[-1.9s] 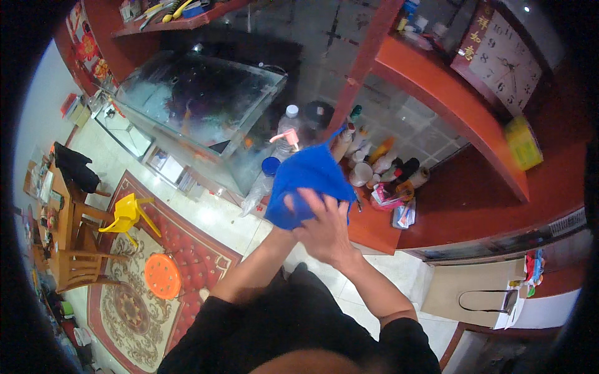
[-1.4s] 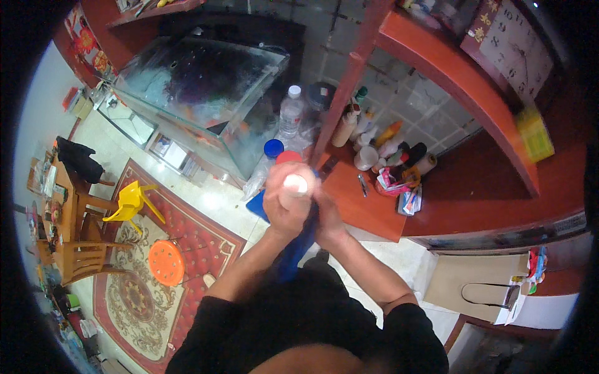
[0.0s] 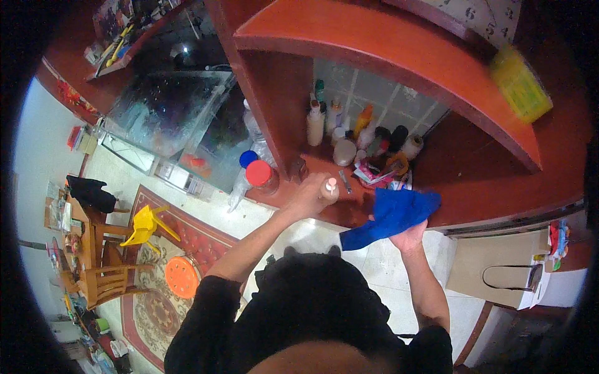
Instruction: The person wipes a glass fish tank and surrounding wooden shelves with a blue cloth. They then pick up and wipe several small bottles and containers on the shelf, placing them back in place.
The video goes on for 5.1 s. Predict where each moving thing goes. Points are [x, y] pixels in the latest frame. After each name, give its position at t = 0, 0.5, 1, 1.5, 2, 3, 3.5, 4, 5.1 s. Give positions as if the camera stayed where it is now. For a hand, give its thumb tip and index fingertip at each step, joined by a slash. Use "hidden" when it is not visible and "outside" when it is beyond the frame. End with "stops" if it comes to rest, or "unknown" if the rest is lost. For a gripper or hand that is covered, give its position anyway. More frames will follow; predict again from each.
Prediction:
blue cloth: [395, 214] [386, 211] [400, 186] [381, 148] [376, 169] [358, 188] [314, 251] [367, 201] [412, 210]
tall cream pump bottle: [315, 124] [319, 114] [335, 123] [351, 180] [336, 156] [345, 164] [268, 220] [307, 157] [314, 168]
left hand: [331, 189]/[328, 177] [330, 128]/[314, 113] [341, 137]/[329, 120] [354, 190]/[342, 166] [344, 183]/[329, 163] [329, 203]/[326, 179] [292, 202]/[284, 194] [332, 174]/[313, 146] [326, 155]/[326, 146]
right hand: [422, 200]/[396, 189] [411, 198]/[391, 189] [418, 184]/[404, 168] [381, 143]/[377, 137] [370, 168]/[354, 147] [355, 175]/[349, 162] [311, 216]/[302, 221] [379, 176]/[361, 180] [436, 183]/[424, 185]

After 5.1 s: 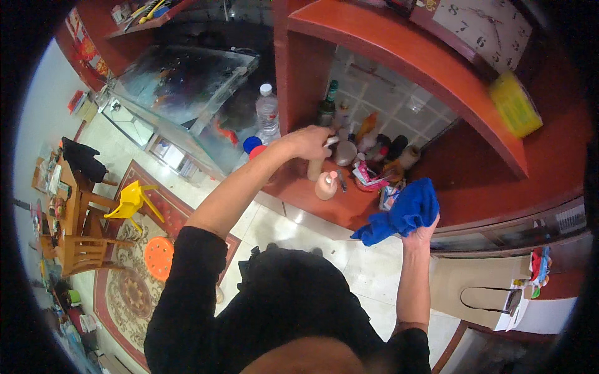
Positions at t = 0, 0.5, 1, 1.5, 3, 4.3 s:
blue cloth: [404, 212] [354, 202] [354, 208] [357, 210] [392, 166] [366, 194]
green glass bottle: [328, 105] [328, 105] [328, 105] [328, 105] [388, 124] [396, 169]
left hand: [330, 150]/[330, 142] outside outside [264, 324]/outside [389, 142]/[380, 117] [347, 190]/[350, 171]
right hand: [430, 190]/[418, 190] [379, 178]/[371, 186] [374, 180]/[369, 191] [374, 183]/[368, 191] [362, 174]/[374, 153] [354, 189]/[373, 170]

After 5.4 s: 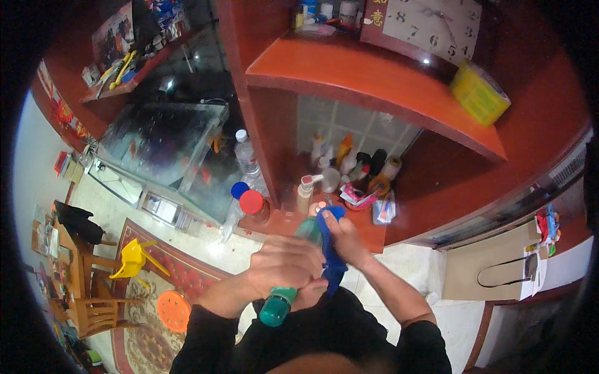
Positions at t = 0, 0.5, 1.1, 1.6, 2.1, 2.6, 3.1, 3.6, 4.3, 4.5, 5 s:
blue cloth: [331, 248] [388, 226] [385, 251] [377, 241] [395, 246] [387, 196] [372, 188] [383, 190] [376, 208] [380, 202] [390, 188]
green glass bottle: [295, 266] [309, 217] [364, 207] [359, 215] stops
white ESSENCE spray bottle with gold collar: [317, 148] [317, 148] [317, 148] [317, 148] [319, 145] [340, 140] [357, 185] [350, 204] stops
left hand: [319, 275]/[291, 279] [349, 202]/[340, 213] [379, 206]/[371, 208] [336, 154]/[327, 138] [322, 150]/[313, 136] [356, 152]/[335, 128] [353, 217]/[338, 174] [341, 233]/[330, 204] [353, 237]/[334, 207] [348, 237]/[334, 210] [339, 233]/[328, 212]
right hand: [326, 213]/[319, 223] [397, 213]/[394, 210] [396, 243]/[389, 243] [391, 233]/[383, 235] [407, 253]/[402, 246] [367, 216]/[372, 196] [357, 194]/[363, 153] [397, 148]/[386, 150] [417, 149]/[387, 148] [420, 150]/[390, 148] [411, 145]/[402, 142]

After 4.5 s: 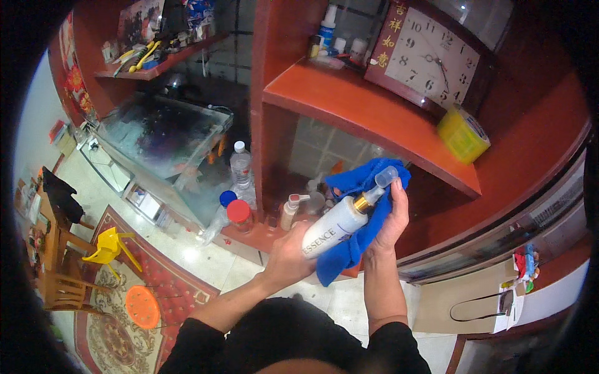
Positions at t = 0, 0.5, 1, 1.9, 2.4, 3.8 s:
blue cloth: [361, 223] [371, 211] [368, 206] [346, 218] [308, 257] [307, 179]
white ESSENCE spray bottle with gold collar: [335, 225] [332, 224] [327, 225] [324, 212] [297, 229] [224, 253]
left hand: [327, 254]/[318, 226] [320, 250]/[311, 228] [312, 250]/[305, 227] [322, 250]/[306, 217] [324, 213]/[321, 184] [235, 244]/[229, 241]
right hand: [402, 180]/[376, 176] [394, 175]/[387, 172] [383, 177]/[375, 175] [313, 229]/[324, 201] [298, 237]/[304, 212] [314, 157]/[316, 160]

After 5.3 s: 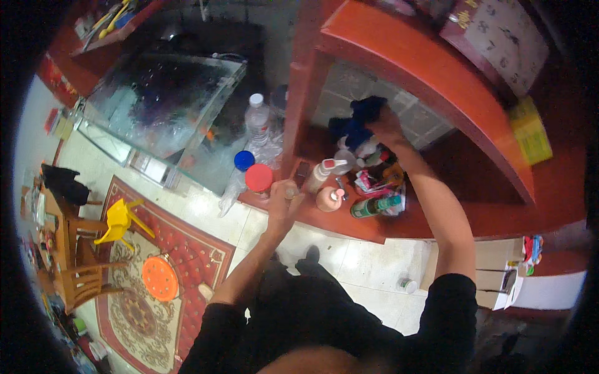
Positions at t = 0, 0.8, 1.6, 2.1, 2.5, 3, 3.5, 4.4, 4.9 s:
blue cloth: [358, 120] [409, 244] [424, 223] [394, 179] [354, 214] [384, 214] [380, 239] [393, 248] [405, 251]
pink trigger spray bottle: hidden hidden [386, 136] [394, 186] [396, 246] [390, 257] [415, 248] [386, 226] [389, 226]
left hand: [302, 197]/[293, 186] [369, 174]/[367, 157] [383, 127]/[374, 114] [391, 180]/[378, 156] [381, 251]/[367, 194] [347, 200]/[362, 189] [413, 223]/[406, 190] [383, 226]/[380, 216] [365, 136]/[358, 130]
right hand: [363, 122]/[366, 108] [428, 221]/[412, 218] [424, 236]/[433, 211] [383, 192]/[369, 166] [366, 174]/[340, 171] [402, 184]/[375, 178] [365, 254]/[369, 235] [401, 253]/[399, 239] [412, 253]/[411, 240]

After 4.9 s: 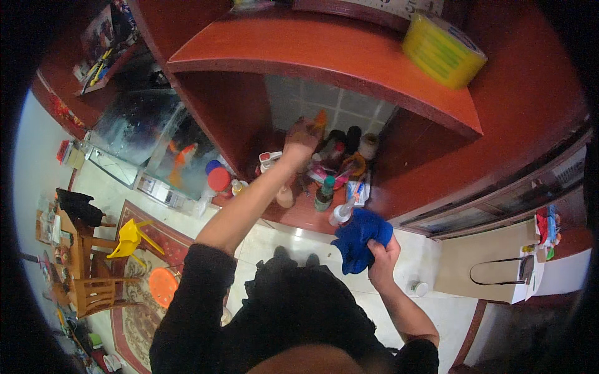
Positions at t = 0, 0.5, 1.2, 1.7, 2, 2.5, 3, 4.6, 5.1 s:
blue cloth: [361, 238] [369, 236] [324, 128] [313, 171] [300, 209] [287, 176] [277, 227] [339, 252] [357, 256]
yellow spray bottle with orange top: [319, 122] [327, 118] [281, 116] [274, 144] [261, 163] [232, 150] [220, 187] hidden [310, 133]
left hand: [317, 130]/[311, 127] [332, 126]/[324, 119] [279, 123]/[306, 107] [286, 130]/[283, 122] [268, 120]/[282, 129] [220, 147]/[241, 129] [167, 225]/[197, 175] [333, 136]/[333, 128] [339, 149]/[337, 145]
right hand: [370, 241]/[368, 227] [379, 238]/[382, 222] [301, 150]/[301, 129] [289, 188]/[291, 173] [301, 169]/[297, 166] [304, 147]/[288, 152] [275, 166]/[264, 183] [354, 225]/[341, 237] [382, 234]/[361, 235]

